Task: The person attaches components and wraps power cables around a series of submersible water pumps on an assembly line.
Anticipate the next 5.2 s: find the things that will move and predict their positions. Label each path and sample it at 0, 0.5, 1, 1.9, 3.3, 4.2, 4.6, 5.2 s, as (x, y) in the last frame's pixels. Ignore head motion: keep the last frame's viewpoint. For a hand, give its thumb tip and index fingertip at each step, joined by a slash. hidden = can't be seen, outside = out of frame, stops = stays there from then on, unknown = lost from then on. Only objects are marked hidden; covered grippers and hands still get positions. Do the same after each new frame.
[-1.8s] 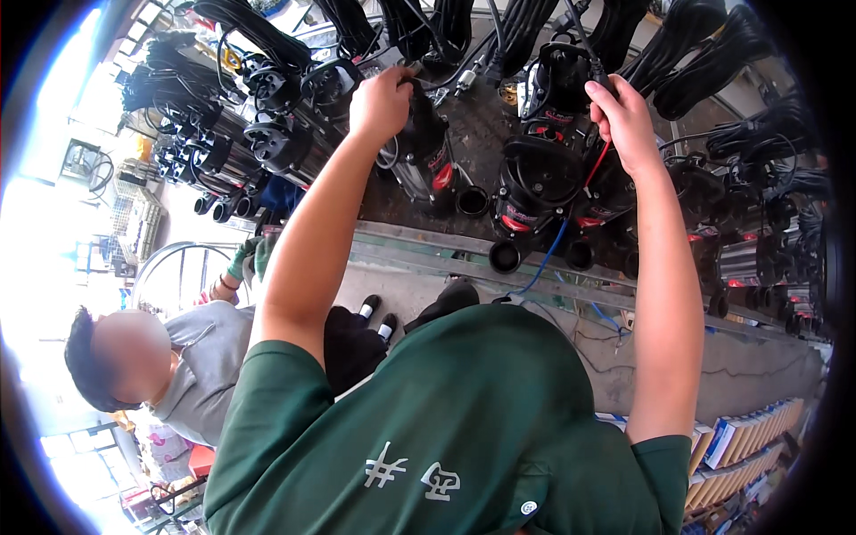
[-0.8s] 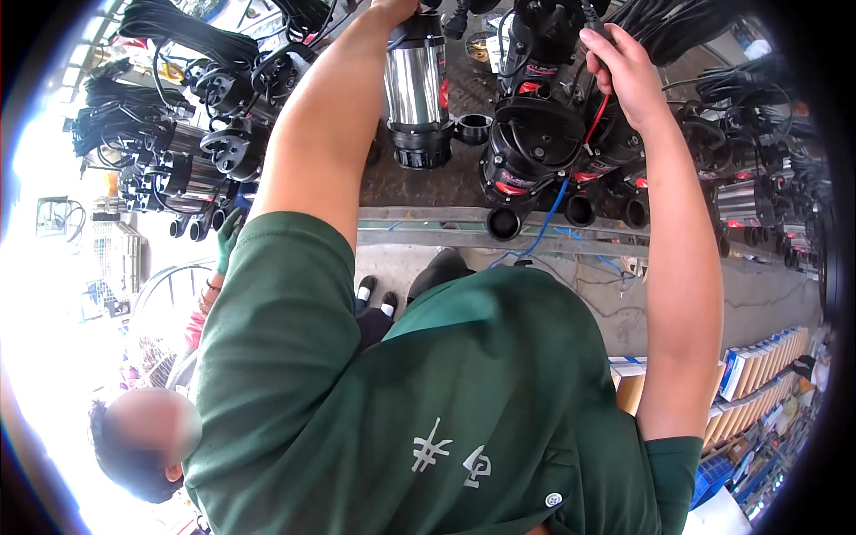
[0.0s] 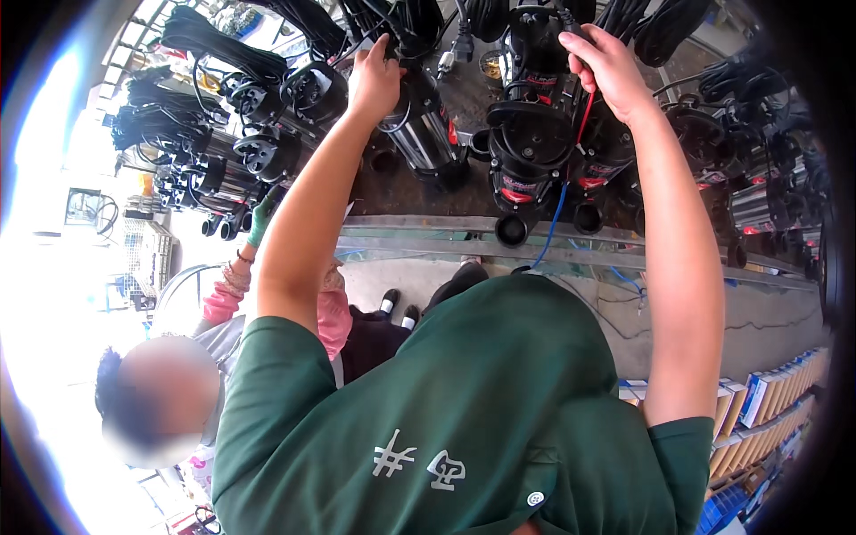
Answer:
black and steel submersible pump: (420, 123) (399, 146) (391, 155) (416, 163) (403, 113) (412, 117) stops
test connector with red and blue wires: (578, 37) (577, 43) (577, 47) (577, 38) (602, 62) (596, 56) (595, 56) (579, 45)
left hand: (390, 58)/(384, 38) (371, 104)/(367, 88) (322, 107)/(317, 119) (360, 139)/(362, 134) (455, 214)/(459, 204) (446, 220)/(457, 207) (448, 220)/(461, 205) outside
right hand: (563, 37)/(571, 53) (558, 39)/(563, 52) (554, 34)/(561, 47) (556, 37)/(560, 50) (589, 52)/(592, 62) (580, 50)/(587, 58) (578, 48)/(587, 57) (564, 44)/(570, 45)

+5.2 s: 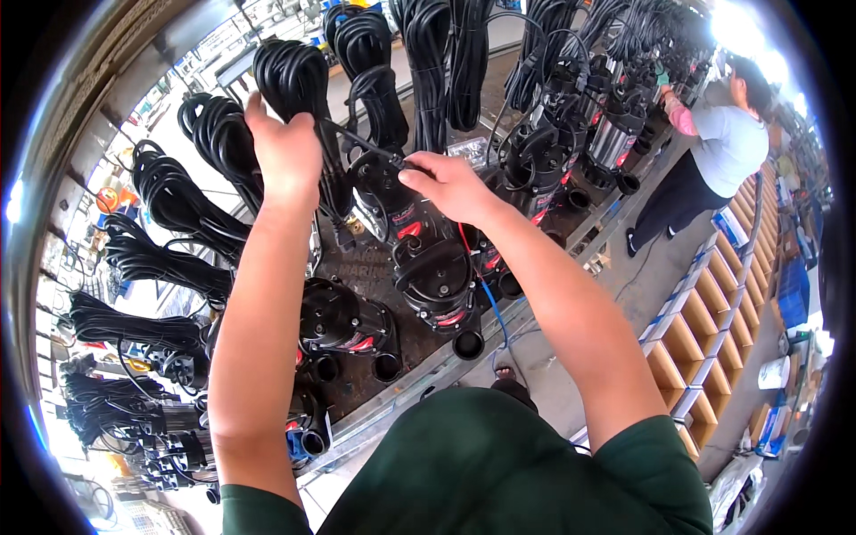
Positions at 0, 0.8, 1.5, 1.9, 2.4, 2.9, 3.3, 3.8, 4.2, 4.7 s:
coiled black power cable: (301, 114) (220, 123) (351, 420) (376, 408) (375, 428) (405, 393) stops
left hand: (309, 117)/(275, 95) (275, 144)/(243, 136) (361, 417)/(322, 401) (388, 410)/(344, 393) (384, 415)/(365, 418) (405, 395)/(413, 397) (375, 216)/(354, 180) (351, 165)/(354, 152) (379, 172)/(378, 158) (395, 179)/(393, 169)
right hand: (405, 179)/(407, 173) (412, 179)/(406, 166) (419, 173)/(408, 168) (424, 184)/(406, 171) (429, 181)/(409, 167) (437, 183)/(410, 160) (421, 168)/(410, 160) (417, 181)/(404, 177) (416, 185)/(403, 185) (418, 187)/(413, 191)

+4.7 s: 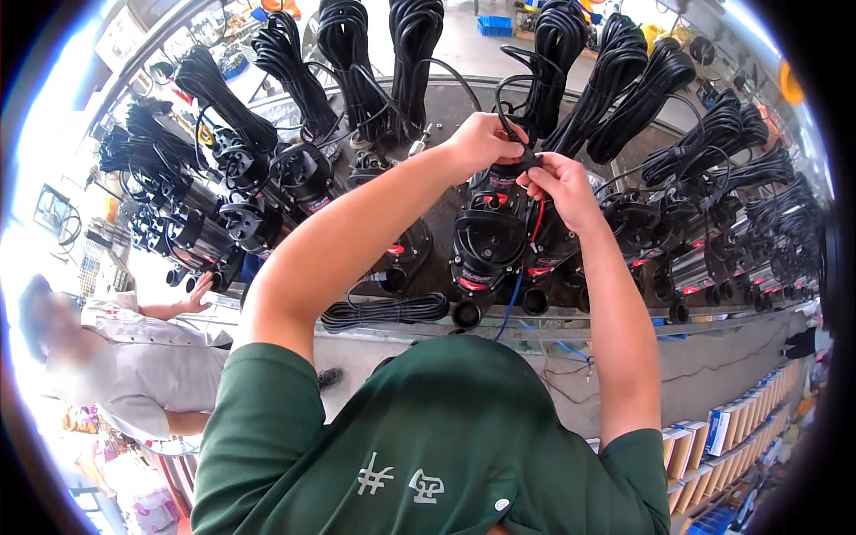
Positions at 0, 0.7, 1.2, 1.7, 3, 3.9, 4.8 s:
black and steel submersible pump: (498, 190) (498, 190) (498, 190) (498, 190) (498, 190) (498, 190) (501, 166)
black and steel submersible pump: (486, 250) (486, 250) (486, 250) (472, 251) (502, 268) (521, 278) (518, 272)
test connector with red and blue wires: (532, 163) (534, 139) (565, 161) (553, 165) (561, 196) (553, 194) (565, 199)
coiled black power cable: (551, 64) (536, 37) (568, 66) (568, 63) (541, 75) (545, 58) (558, 64)
left hand: (520, 149)/(524, 141) (480, 117)/(482, 113) (467, 113)/(463, 111) (529, 244)/(519, 229) (527, 241)/(512, 231) (545, 248)/(545, 235) (503, 242)/(509, 238)
right hand: (531, 168)/(526, 168) (534, 153)/(538, 143) (557, 156)/(555, 155) (542, 161)/(545, 162) (550, 197)/(567, 193) (546, 194)/(562, 193) (557, 199)/(571, 195)

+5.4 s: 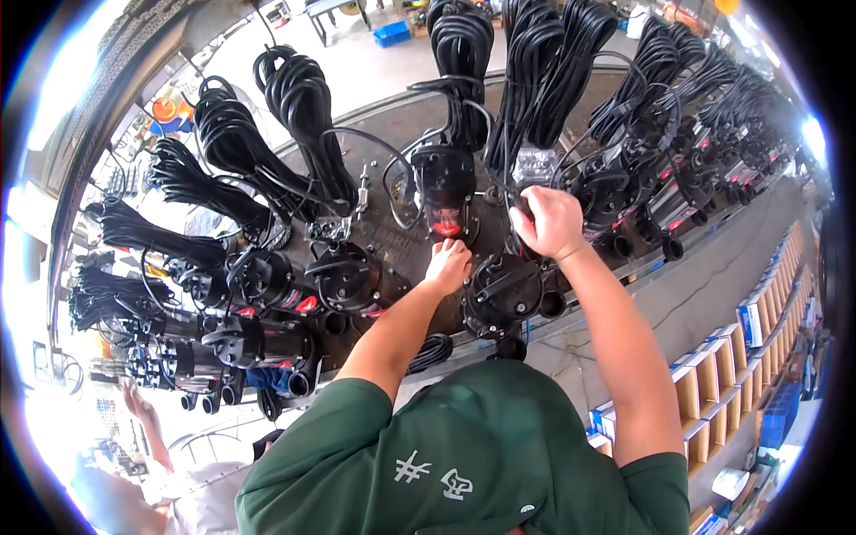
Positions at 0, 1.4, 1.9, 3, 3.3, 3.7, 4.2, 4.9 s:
black and steel submersible pump: (444, 193) (400, 192) (422, 193) (419, 195) (419, 195) (402, 220) stops
coiled black power cable: (461, 67) (435, 102) (474, 116) (439, 86) (458, 85) (441, 100) (463, 80) (464, 74)
left hand: (469, 265)/(466, 261) (363, 128)/(362, 131) (408, 142)/(397, 135) (401, 119)/(397, 119) (409, 123)/(407, 121) (377, 191)/(371, 183) (458, 262)/(460, 256) (465, 272)/(455, 272)

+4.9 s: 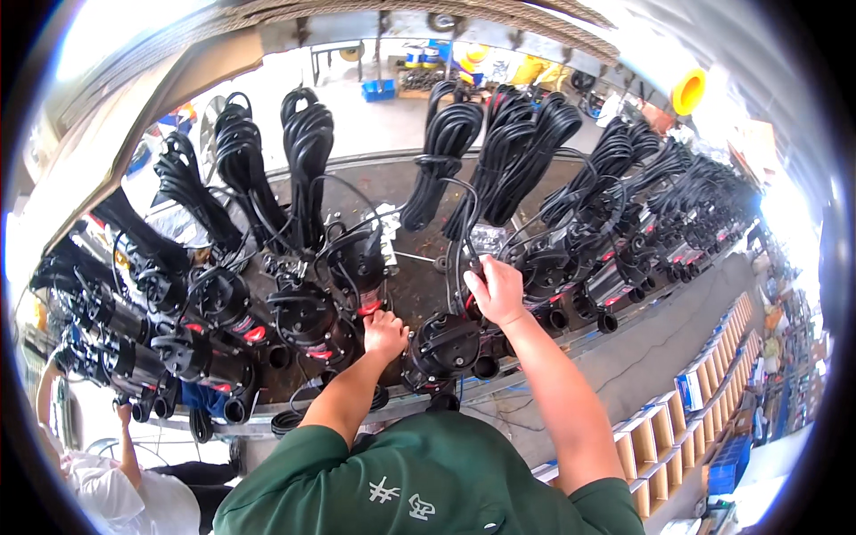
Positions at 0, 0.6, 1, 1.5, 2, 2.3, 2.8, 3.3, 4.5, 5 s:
black and steel submersible pump: (360, 267) (377, 264) stops
black and steel submersible pump: (443, 350) (443, 350) (446, 356) (416, 349) (426, 357) stops
test connector with red and blue wires: (479, 272) (463, 269) (457, 264) (462, 277) (524, 186) (502, 170) (512, 187) (511, 208) (553, 284) (556, 277)
coiled black power cable: (443, 150) (447, 154) (455, 176) (465, 196) (459, 176) stops
coiled black power cable: (495, 154) (495, 154) (495, 154) (495, 154) (495, 154) (495, 154) (495, 163) (492, 170) (494, 179) (510, 202)
left hand: (407, 330)/(398, 329) (394, 303)/(393, 302) (463, 323)/(455, 316) (430, 311)/(413, 302) (443, 330)/(425, 325) (438, 329)/(425, 326) (434, 323)/(427, 320) (432, 323)/(427, 321) (432, 322)/(427, 321) (435, 322)/(437, 318)
right hand: (467, 274)/(478, 260) (453, 280)/(459, 259) (453, 274)/(452, 260) (456, 280)/(457, 272) (520, 196)/(515, 175) (503, 176)/(500, 158) (505, 192)/(505, 194) (502, 209)/(501, 207) (544, 266)/(538, 275) (558, 253)/(533, 253)

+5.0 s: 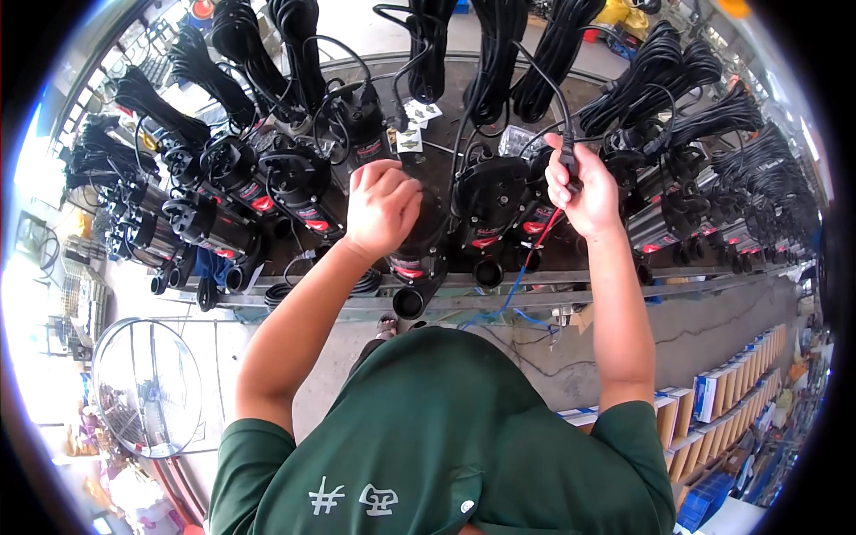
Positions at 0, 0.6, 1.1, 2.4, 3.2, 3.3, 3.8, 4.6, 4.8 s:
black and steel submersible pump: (415, 238) (402, 214) (383, 197) (378, 199) (400, 244) (400, 248) (378, 204) (383, 211) (400, 239)
test connector with red and blue wires: (571, 174) (505, 140) (493, 127) (498, 127) (502, 129) (506, 130) (491, 116) stops
coiled black power cable: (496, 56) (476, 109) hidden hidden (494, 125) (488, 123) hidden hidden hidden
left hand: (417, 194)/(417, 189) (427, 140)/(410, 136) (371, 121)/(359, 123) (361, 121)/(346, 131) (381, 217)/(376, 203) (390, 218)/(382, 205) (377, 136)/(379, 125) (402, 131)/(387, 114) (427, 202)/(421, 169)
right hand: (576, 145)/(546, 139) (503, 122)/(485, 111) (488, 118)/(485, 126) (485, 122)/(483, 130) (488, 131)/(486, 131) (486, 133)/(487, 139) (487, 119)/(484, 104) (485, 112)/(478, 116) (487, 115)/(479, 120)

